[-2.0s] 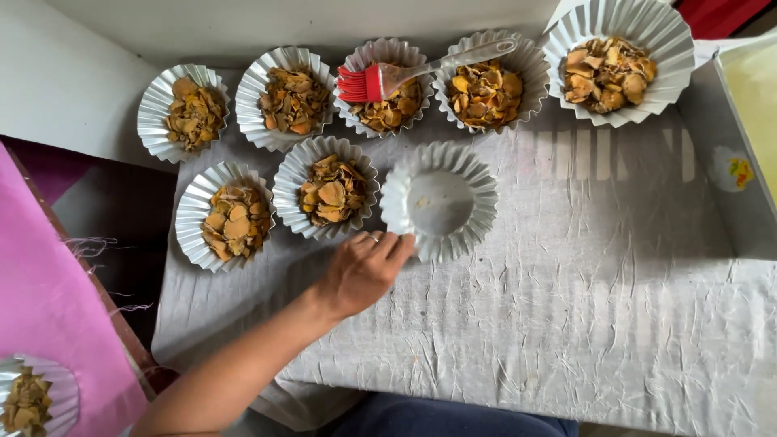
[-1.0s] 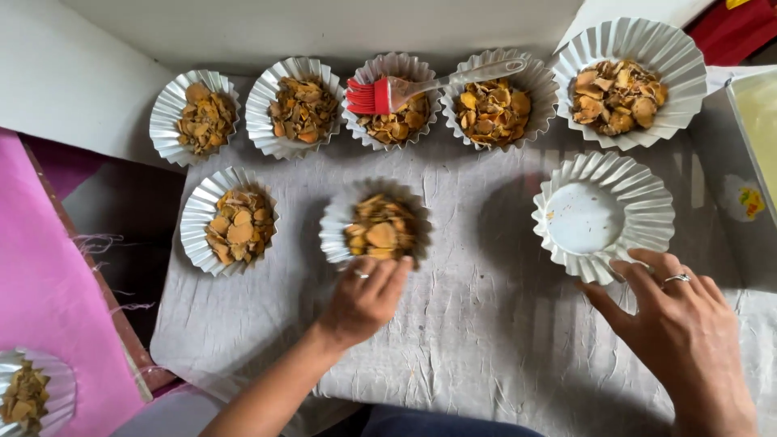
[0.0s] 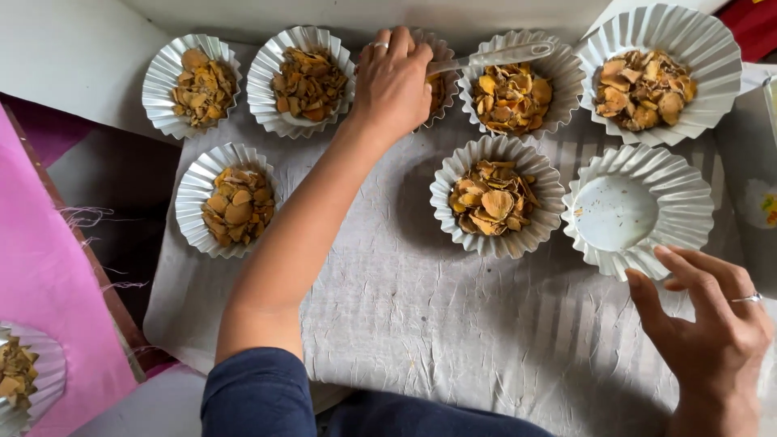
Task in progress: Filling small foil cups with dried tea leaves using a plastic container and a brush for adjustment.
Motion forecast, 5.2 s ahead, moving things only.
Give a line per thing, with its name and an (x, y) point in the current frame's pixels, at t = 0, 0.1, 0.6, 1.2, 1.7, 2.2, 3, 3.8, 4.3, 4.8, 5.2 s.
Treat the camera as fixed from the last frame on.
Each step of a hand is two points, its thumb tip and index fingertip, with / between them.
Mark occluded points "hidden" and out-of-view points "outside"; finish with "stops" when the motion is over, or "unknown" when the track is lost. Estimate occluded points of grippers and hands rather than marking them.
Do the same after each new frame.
red silicone brush with clear handle: (452, 64) (452, 62) (378, 133) (386, 195) (350, 109) (433, 109) (531, 110) (468, 118) (467, 131) (471, 135) (477, 134)
round dried slice: (498, 204) (498, 204) (498, 204) (553, 160) (631, 225) (616, 236) stops
yellow dried slice: hidden hidden hidden hidden hidden hidden (610, 148) (621, 216) (627, 251) stops
left hand: (423, 87)/(423, 56) (424, 73)/(425, 48) (441, 161)/(447, 148) (477, 185)/(453, 174) (475, 147)/(467, 116) (475, 178)/(470, 130) (524, 177)/(508, 131) (525, 172)/(518, 144) (522, 166)/(516, 150) (507, 164)/(499, 134) (530, 164)/(523, 148)
right hand: (633, 268)/(660, 256) (631, 269)/(652, 258) (508, 218)/(520, 180) (567, 177)/(554, 162) (636, 223)/(640, 207) (484, 190)/(480, 180) (607, 161)/(619, 158) (525, 188)/(516, 177) (637, 207)/(638, 186) (478, 199)/(471, 173) (537, 167)/(525, 156)

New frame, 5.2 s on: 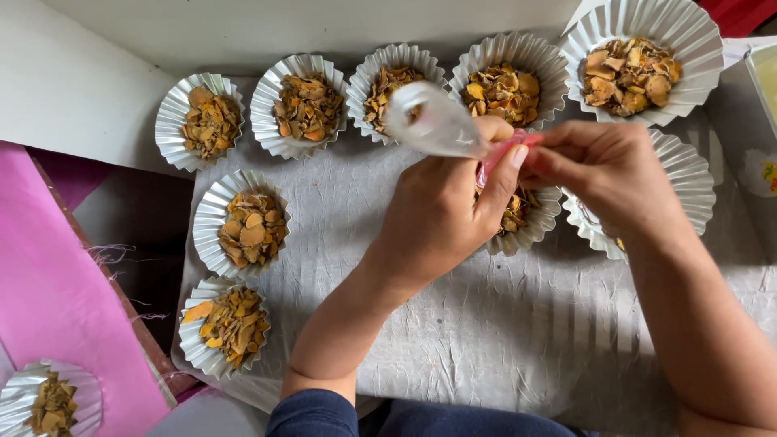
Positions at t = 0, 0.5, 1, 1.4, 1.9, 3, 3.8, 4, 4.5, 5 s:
red silicone brush with clear handle: (461, 137) (478, 103) (445, 121) (480, 97) (472, 106) (492, 132) (451, 122) (459, 118) (442, 136) (429, 147)
left hand: (517, 159)/(508, 145) (486, 167)/(466, 134) (504, 161)/(493, 145) (499, 162)/(477, 122) (488, 163)/(463, 126) (517, 170)/(510, 157) (490, 161)/(480, 143) (493, 163)/(483, 141) (504, 175)/(498, 157) (495, 168)/(486, 154)
right hand: (529, 162)/(517, 152) (558, 194)/(561, 168) (521, 182)/(513, 172) (613, 173)/(602, 160) (499, 196)/(502, 175) (551, 184)/(531, 167) (510, 211)/(510, 212) (511, 202)/(505, 197) (561, 171)/(544, 163) (646, 156)/(644, 124)

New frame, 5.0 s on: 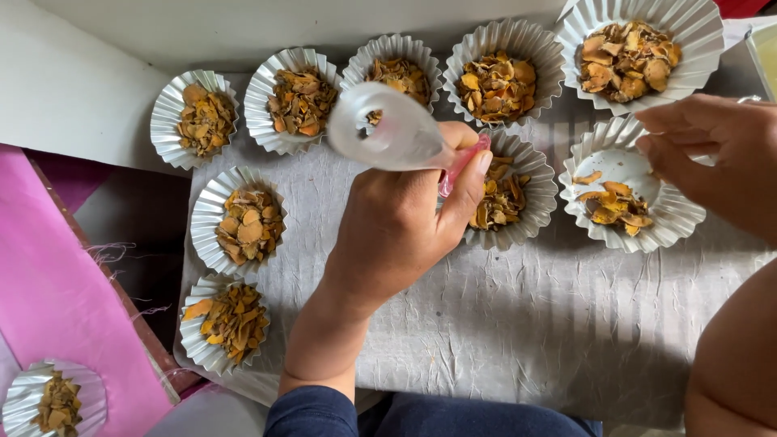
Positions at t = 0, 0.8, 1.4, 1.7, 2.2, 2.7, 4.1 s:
red silicone brush with clear handle: (415, 142) (453, 139) (442, 121) (455, 120) (452, 129) (535, 119) (468, 166)
large tan dried slice: hidden hidden (511, 189) (511, 189) (545, 168) (581, 146) (620, 225)
left hand: (484, 161)/(473, 148) (489, 166)/(477, 144) (488, 160)/(481, 144) (489, 159)/(482, 141) (497, 165)/(487, 148) (507, 174)/(500, 150) (521, 170)/(517, 149)
right hand: (642, 146)/(640, 113) (491, 196)/(496, 190) (595, 170)/(582, 149) (582, 187)/(581, 161) (506, 188)/(509, 189) (590, 156)/(583, 141) (556, 154)/(531, 131)

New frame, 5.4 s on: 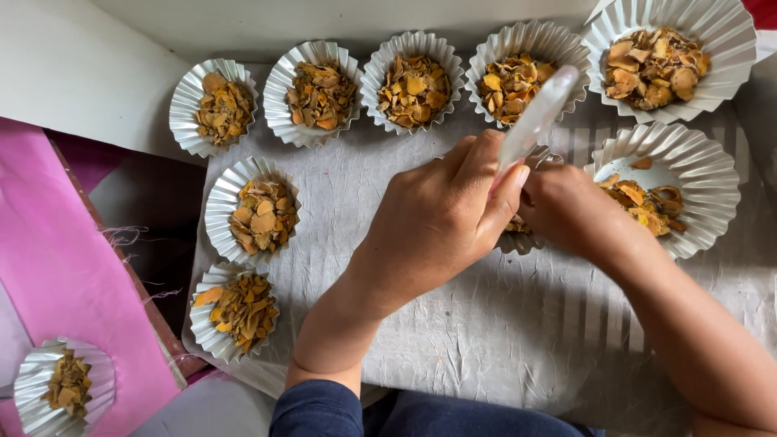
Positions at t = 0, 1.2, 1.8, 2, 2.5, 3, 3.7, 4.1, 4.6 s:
red silicone brush with clear handle: (527, 131) (512, 108) (525, 112) (470, 135) (460, 122) (488, 124) (479, 107) (472, 97) (484, 120)
left hand: (519, 173)/(502, 144) (517, 163)/(499, 136) (534, 171)/(516, 150) (553, 162)/(550, 139) (527, 147)/(519, 129) (525, 153)/(519, 131) (545, 152)/(536, 129) (515, 136)/(506, 120) (529, 151)/(525, 134)
right hand: (528, 199)/(530, 210) (527, 223)/(526, 193) (527, 188)/(518, 179) (575, 161)/(564, 150) (651, 202)/(643, 179) (530, 215)/(516, 215) (554, 164)/(534, 148) (637, 202)/(638, 155) (501, 288)/(470, 269)

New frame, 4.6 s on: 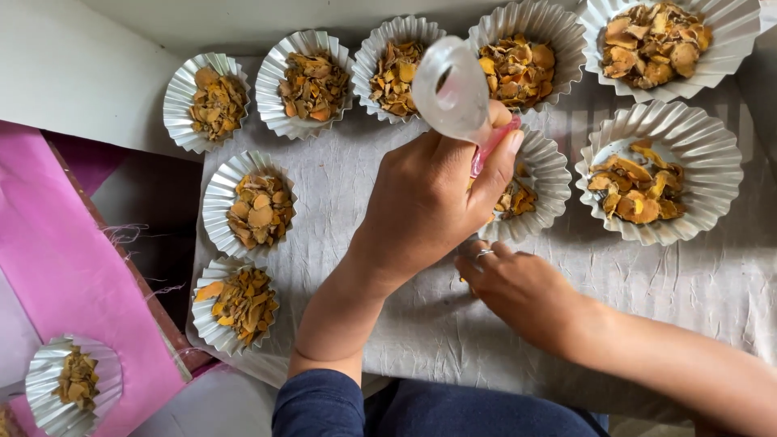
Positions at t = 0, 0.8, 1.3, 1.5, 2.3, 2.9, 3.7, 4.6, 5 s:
red silicone brush with clear handle: (465, 112) (486, 120) (455, 117) (466, 85) (457, 114) (457, 120) (454, 132) (442, 136) (497, 114)
orange oval dried slice: hidden hidden hidden (599, 146) (648, 179) (648, 179) (648, 179) (648, 179) hidden
left hand: (511, 142)/(506, 125) (511, 145)/(497, 131) (534, 137)/(525, 117) (508, 115)/(496, 99) (505, 134)/(493, 119) (501, 135)/(491, 123) (521, 126)/(510, 117) (511, 137)/(502, 126) (530, 147)/(520, 134)
right hand: (497, 280)/(465, 261) (483, 286)/(472, 295) (563, 145)/(554, 125) (622, 141)/(619, 131) (461, 296)/(471, 272) (479, 276)/(475, 286) (650, 144)/(654, 151) (510, 188)/(507, 182) (552, 154)/(533, 137)

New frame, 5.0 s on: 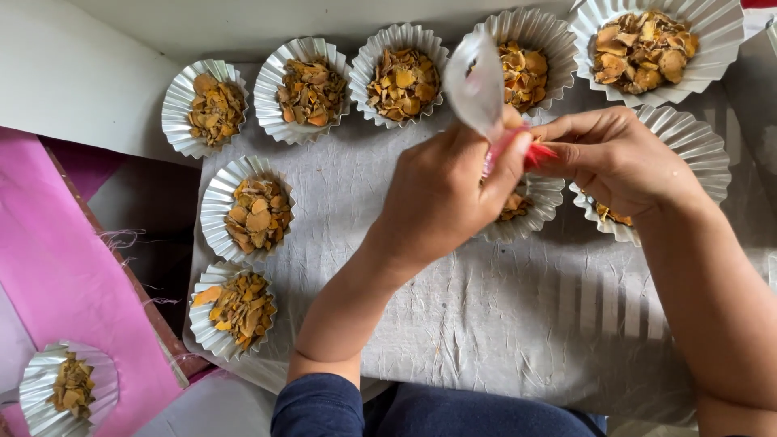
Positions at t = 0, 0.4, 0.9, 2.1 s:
red silicone brush with clear handle: (489, 115) (458, 119) (462, 132) (395, 139)
right hand: (544, 155)/(526, 139) (560, 171)/(545, 154) (610, 173)/(620, 141) (538, 160)/(523, 149)

